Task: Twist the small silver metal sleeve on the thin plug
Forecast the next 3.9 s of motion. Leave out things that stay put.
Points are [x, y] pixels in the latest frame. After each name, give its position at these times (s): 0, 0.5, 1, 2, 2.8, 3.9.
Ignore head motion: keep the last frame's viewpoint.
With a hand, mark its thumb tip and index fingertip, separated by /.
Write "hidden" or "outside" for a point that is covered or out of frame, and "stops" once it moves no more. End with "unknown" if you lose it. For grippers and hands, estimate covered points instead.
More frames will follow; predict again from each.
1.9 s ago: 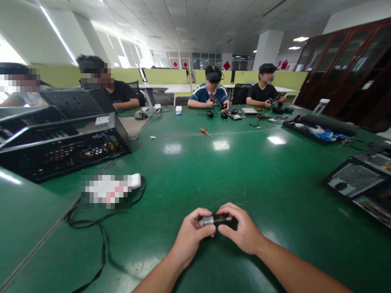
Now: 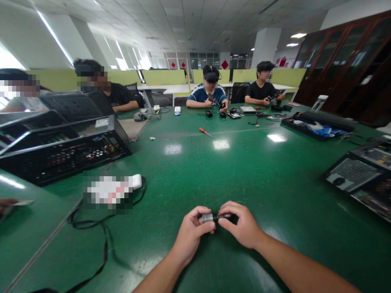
right hand: [220, 221]/[219, 220] [221, 219]/[220, 219] [222, 219]/[220, 218] [223, 217]/[221, 217] [224, 214]/[224, 216] [226, 213]/[225, 215]

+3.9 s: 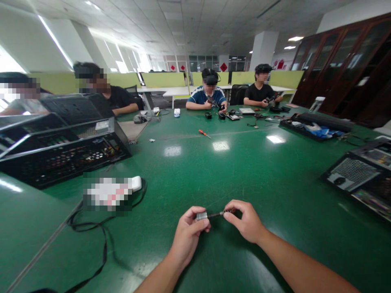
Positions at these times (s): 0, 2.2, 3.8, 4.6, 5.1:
thin plug with silver metal sleeve: [211, 215] hidden [179, 246] [213, 220] [214, 221]

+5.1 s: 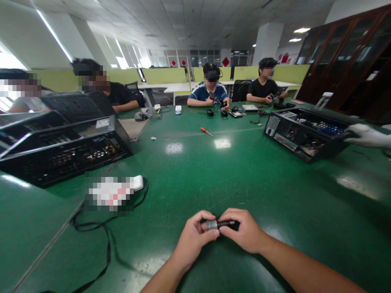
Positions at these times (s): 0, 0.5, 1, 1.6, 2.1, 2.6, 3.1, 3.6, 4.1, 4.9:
left hand: [220, 234]/[213, 221] [220, 232]/[214, 220] [220, 232]/[213, 221] [219, 232]/[212, 220] [219, 231]/[212, 220] [217, 230]/[211, 219] [216, 228]/[210, 217] [215, 226]/[209, 215] stops
right hand: [222, 230]/[218, 227] [222, 229]/[219, 226] [222, 228]/[220, 227] [223, 227]/[221, 226] [224, 227]/[221, 226] [225, 225]/[223, 223] [226, 224]/[223, 222] [226, 223]/[224, 222] [227, 219]/[226, 220] [229, 220]/[227, 220]

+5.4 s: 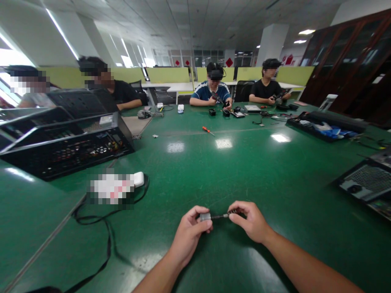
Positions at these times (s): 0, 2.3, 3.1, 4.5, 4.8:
thin plug with silver metal sleeve: [213, 216] [151, 262] [220, 216] stops
left hand: [213, 222]/[208, 212] [169, 261]/[165, 247] [222, 224]/[215, 213] stops
right hand: [230, 216]/[229, 217] [163, 261]/[166, 227] [224, 221]/[220, 213] [224, 219]/[221, 218] [225, 218]/[222, 217]

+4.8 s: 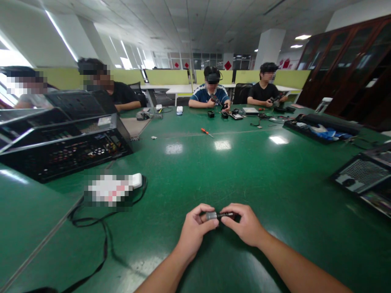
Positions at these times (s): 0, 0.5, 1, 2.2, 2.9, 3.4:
left hand: [219, 223]/[212, 212] [218, 222]/[212, 212] [218, 221]/[211, 211] [215, 220]/[210, 210] [212, 218]/[208, 208] [211, 217]/[207, 209]

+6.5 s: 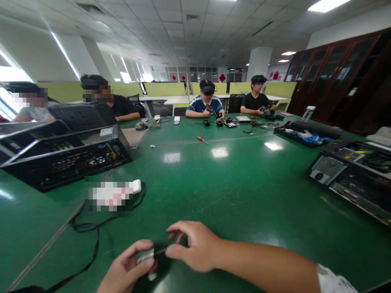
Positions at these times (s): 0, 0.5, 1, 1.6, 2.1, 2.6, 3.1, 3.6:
thin plug with silver metal sleeve: [153, 254] [212, 216] stops
left hand: [155, 258]/[151, 249] [213, 220]/[208, 212] [214, 225]/[208, 216] [212, 224]/[207, 216] [212, 224]/[207, 214] [212, 223]/[207, 214] stops
right hand: [165, 256]/[165, 232] [224, 220]/[217, 204] [216, 223]/[210, 218] [215, 221]/[212, 220] [216, 221]/[213, 222] [218, 220]/[215, 221] [218, 219]/[217, 220] [220, 218]/[218, 219]

